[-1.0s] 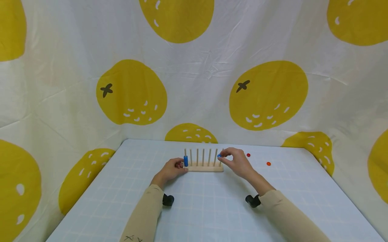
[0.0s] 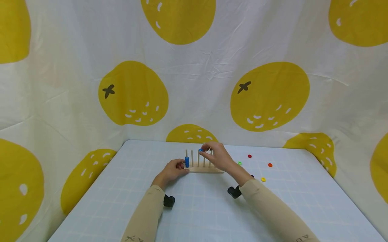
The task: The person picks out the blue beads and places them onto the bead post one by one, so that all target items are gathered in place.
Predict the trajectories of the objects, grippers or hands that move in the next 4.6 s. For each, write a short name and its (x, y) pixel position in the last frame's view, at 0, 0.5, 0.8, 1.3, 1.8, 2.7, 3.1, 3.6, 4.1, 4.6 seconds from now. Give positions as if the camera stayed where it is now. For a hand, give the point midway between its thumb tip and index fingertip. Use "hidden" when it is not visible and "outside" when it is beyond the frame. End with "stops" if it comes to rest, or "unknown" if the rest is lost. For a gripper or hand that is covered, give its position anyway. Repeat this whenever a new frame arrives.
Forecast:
blue ring bead: (201, 150) (192, 148) (188, 147) (187, 150) (186, 149) (186, 152) (187, 156) stops
right hand: (199, 153) (190, 151) (187, 149) (185, 151) (185, 152) (185, 153) (188, 154) (200, 153) (218, 151) (234, 157)

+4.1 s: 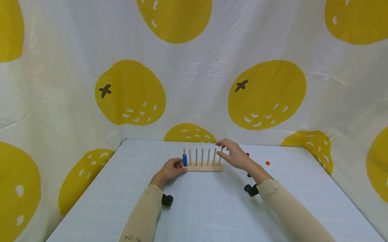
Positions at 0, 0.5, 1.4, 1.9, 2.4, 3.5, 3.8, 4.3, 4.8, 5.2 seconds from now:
blue ring bead: (231, 163) (231, 163) (232, 163) (230, 167) (228, 168) (214, 155) (205, 151) (192, 149) (185, 147) (184, 148)
right hand: (216, 150) (231, 155) (232, 166) (230, 169) (228, 170) (212, 158) (204, 156) (190, 153) (184, 150) (183, 150)

